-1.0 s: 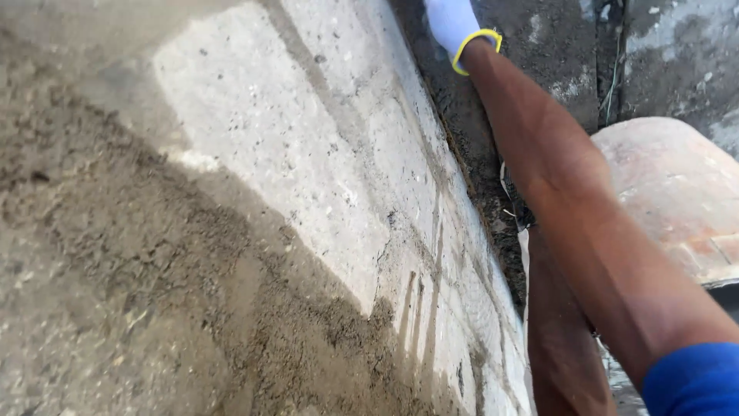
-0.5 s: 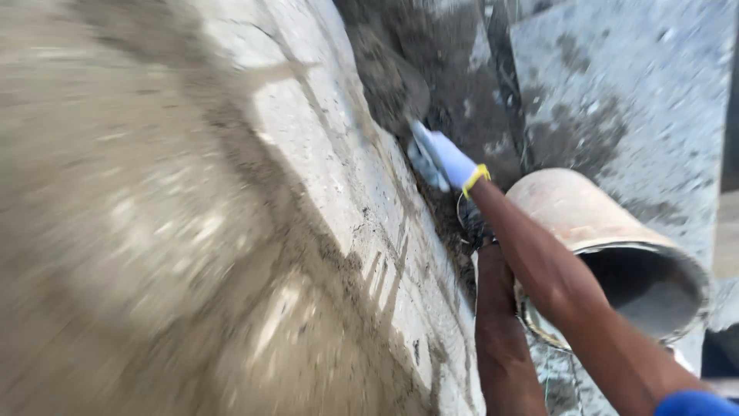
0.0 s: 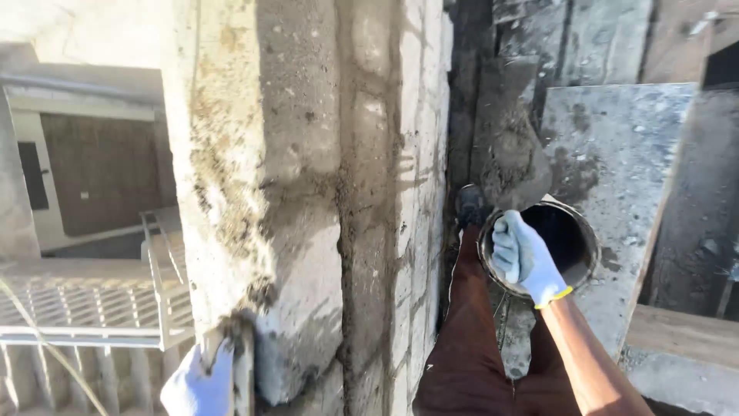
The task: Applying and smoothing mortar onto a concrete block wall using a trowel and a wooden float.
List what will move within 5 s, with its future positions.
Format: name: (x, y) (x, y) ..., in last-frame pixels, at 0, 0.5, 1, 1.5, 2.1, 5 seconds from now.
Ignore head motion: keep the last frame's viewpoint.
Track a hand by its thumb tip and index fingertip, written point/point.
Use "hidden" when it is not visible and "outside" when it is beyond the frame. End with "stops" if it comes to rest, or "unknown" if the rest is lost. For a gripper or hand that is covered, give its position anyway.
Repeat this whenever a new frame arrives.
steel trowel: (515, 171) (532, 265) (359, 314) (371, 387) (364, 311) (451, 206)
wooden float: (239, 370) (244, 368) (243, 354) (243, 353) (244, 355) hidden
left hand: (235, 345)/(208, 344) (236, 336)/(219, 348) (237, 325)/(227, 339) stops
right hand: (507, 205)/(495, 223) (525, 305)/(501, 323) (350, 356)/(344, 368) (379, 415)/outside (372, 353)/(357, 362) (439, 229)/(442, 238)

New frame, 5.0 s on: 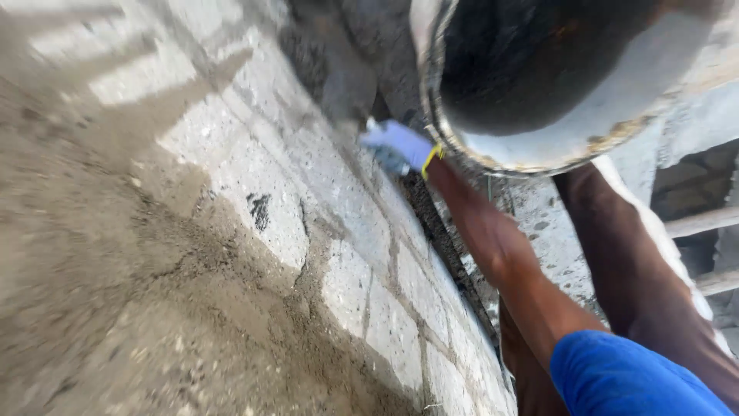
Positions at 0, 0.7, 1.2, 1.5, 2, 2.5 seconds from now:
steel trowel: (350, 87) outside hidden outside hidden hidden
right hand: (359, 141)/(372, 152) outside outside outside unknown

